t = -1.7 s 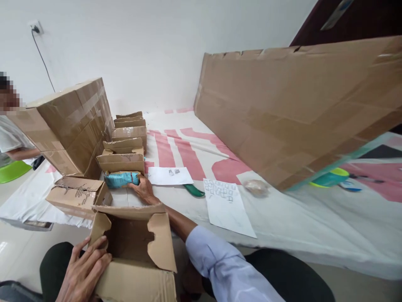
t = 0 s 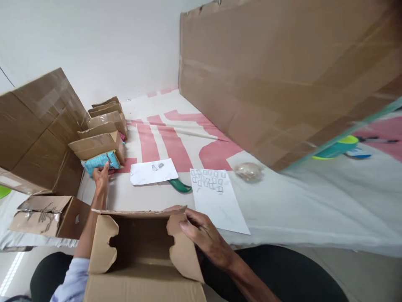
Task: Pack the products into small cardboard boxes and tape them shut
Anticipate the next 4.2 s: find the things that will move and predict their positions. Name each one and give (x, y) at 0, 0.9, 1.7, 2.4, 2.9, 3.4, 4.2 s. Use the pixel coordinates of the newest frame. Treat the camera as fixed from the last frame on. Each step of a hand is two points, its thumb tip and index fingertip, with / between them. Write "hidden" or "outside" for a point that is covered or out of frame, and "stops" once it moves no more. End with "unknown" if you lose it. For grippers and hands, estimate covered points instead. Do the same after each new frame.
small open cardboard box: (144, 254) (152, 205) (98, 158) (97, 147) stops
small white paper sheet: (154, 171) (154, 171) (154, 171) (153, 168) (148, 178) (143, 187) (144, 188)
white sheet with rows of labels: (217, 200) (217, 200) (217, 200) (217, 200) (217, 200) (213, 194) (210, 191)
right hand: (177, 221)/(170, 223) (183, 185)/(187, 196) (133, 218)/(131, 214) (149, 210)/(146, 211) (152, 208)/(150, 209) (216, 188)/(216, 193) (233, 199)/(230, 200)

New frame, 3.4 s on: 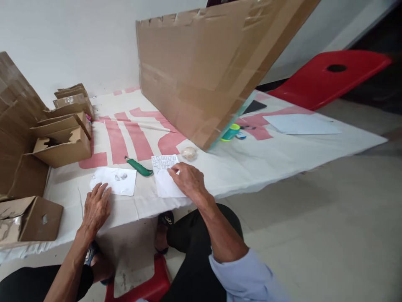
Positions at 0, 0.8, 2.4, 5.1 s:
small white paper sheet: (114, 180) (117, 188) stops
white sheet with rows of labels: (168, 176) (168, 175) (117, 210) hidden
left hand: (103, 199)/(111, 189) (113, 202)/(119, 194) (111, 216)/(121, 216) unknown
right hand: (169, 170)/(170, 174) (181, 177)/(180, 178) (133, 197)/(140, 196) unknown

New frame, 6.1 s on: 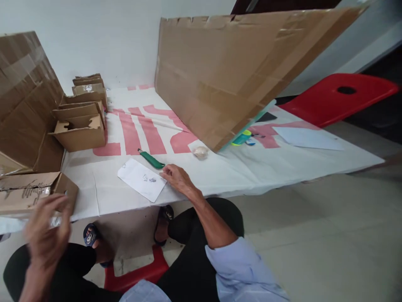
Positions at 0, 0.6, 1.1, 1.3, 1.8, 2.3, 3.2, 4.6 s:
small white paper sheet: (142, 179) (144, 176) (160, 163) (165, 161) (168, 164) (167, 165) (173, 163) (173, 163)
green utility knife: (151, 159) (167, 151) (163, 155) (154, 160) (140, 168) stops
left hand: (80, 201)/(81, 197) (142, 197)/(143, 186) (159, 184)/(161, 176) (146, 179)/(150, 176) (161, 180)/(162, 173) (164, 187)/(161, 179) (166, 189)/(165, 180) (176, 172)/(168, 175)
right hand: (161, 172)/(162, 172) (169, 159)/(169, 160) (167, 167)/(165, 163) (155, 173)/(154, 168) (181, 162)/(179, 162) (180, 168)/(177, 170) (172, 167)/(171, 171) (174, 172)/(172, 175)

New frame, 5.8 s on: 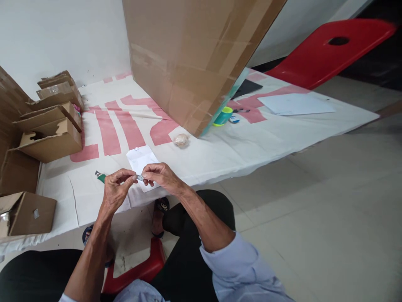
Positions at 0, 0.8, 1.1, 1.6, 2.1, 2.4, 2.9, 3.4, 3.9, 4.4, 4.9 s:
small label sticker: (139, 177) (139, 179) (139, 179) (140, 178) (141, 167) (148, 158) (148, 131) (148, 139) (139, 145) (134, 147) (135, 149)
left hand: (140, 176)/(138, 178) (138, 181)/(138, 184) (141, 183)/(140, 185) (141, 182)/(143, 185) (140, 175)/(140, 177) (131, 160)/(128, 162) (131, 158)/(131, 159) (129, 161)/(131, 156) (130, 151)/(129, 148) (138, 143)/(134, 152) (139, 148)/(135, 150)
right hand: (142, 176)/(144, 181) (140, 177)/(142, 181) (140, 177)/(141, 181) (140, 176)/(141, 180) (143, 165)/(145, 170) (150, 157)/(151, 163) (151, 131)/(152, 137) (150, 138)/(152, 143) (140, 143)/(143, 149) (136, 150)/(136, 151) (137, 152)/(137, 154)

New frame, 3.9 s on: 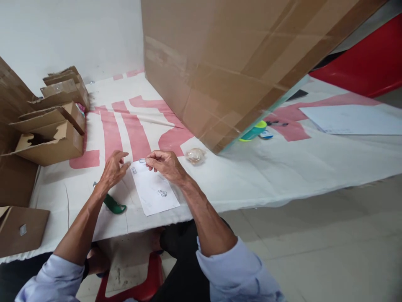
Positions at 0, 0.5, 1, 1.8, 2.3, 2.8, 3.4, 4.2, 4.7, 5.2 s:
small label sticker: (143, 161) (136, 165) (137, 168) (138, 170) stops
left hand: (132, 164)/(132, 159) (141, 162)/(136, 169) (141, 169)/(137, 168) (140, 169)/(136, 174) (136, 168)/(134, 173) (136, 170)/(135, 175) (135, 170)/(135, 176) (136, 172)/(134, 177) (135, 174)/(135, 179) (133, 176)/(134, 182)
right hand: (144, 160)/(147, 166) (138, 169)/(139, 168) (138, 172)/(140, 174) (139, 170)/(140, 173) (139, 171)/(140, 174) (138, 172)/(139, 176) (138, 171)/(138, 175) (137, 170)/(139, 173) (138, 171)/(139, 173) (140, 168)/(141, 170)

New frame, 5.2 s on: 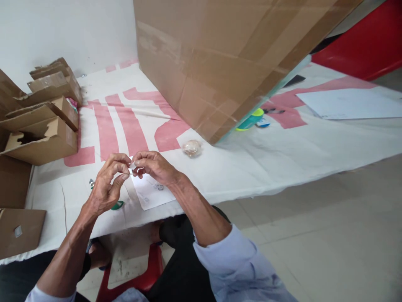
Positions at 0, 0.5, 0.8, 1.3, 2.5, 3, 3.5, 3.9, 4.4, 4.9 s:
left hand: (127, 173)/(128, 178) (131, 159)/(130, 163) (133, 161)/(133, 163) (132, 162)/(134, 163) unknown
right hand: (134, 164)/(136, 166) (147, 144)/(150, 147) (147, 145)/(150, 147) (147, 144)/(151, 148) (149, 155)/(150, 157) (149, 161)/(149, 164) (148, 161)/(149, 163) (149, 162)/(150, 164) (143, 160)/(148, 160) (139, 158)/(147, 159)

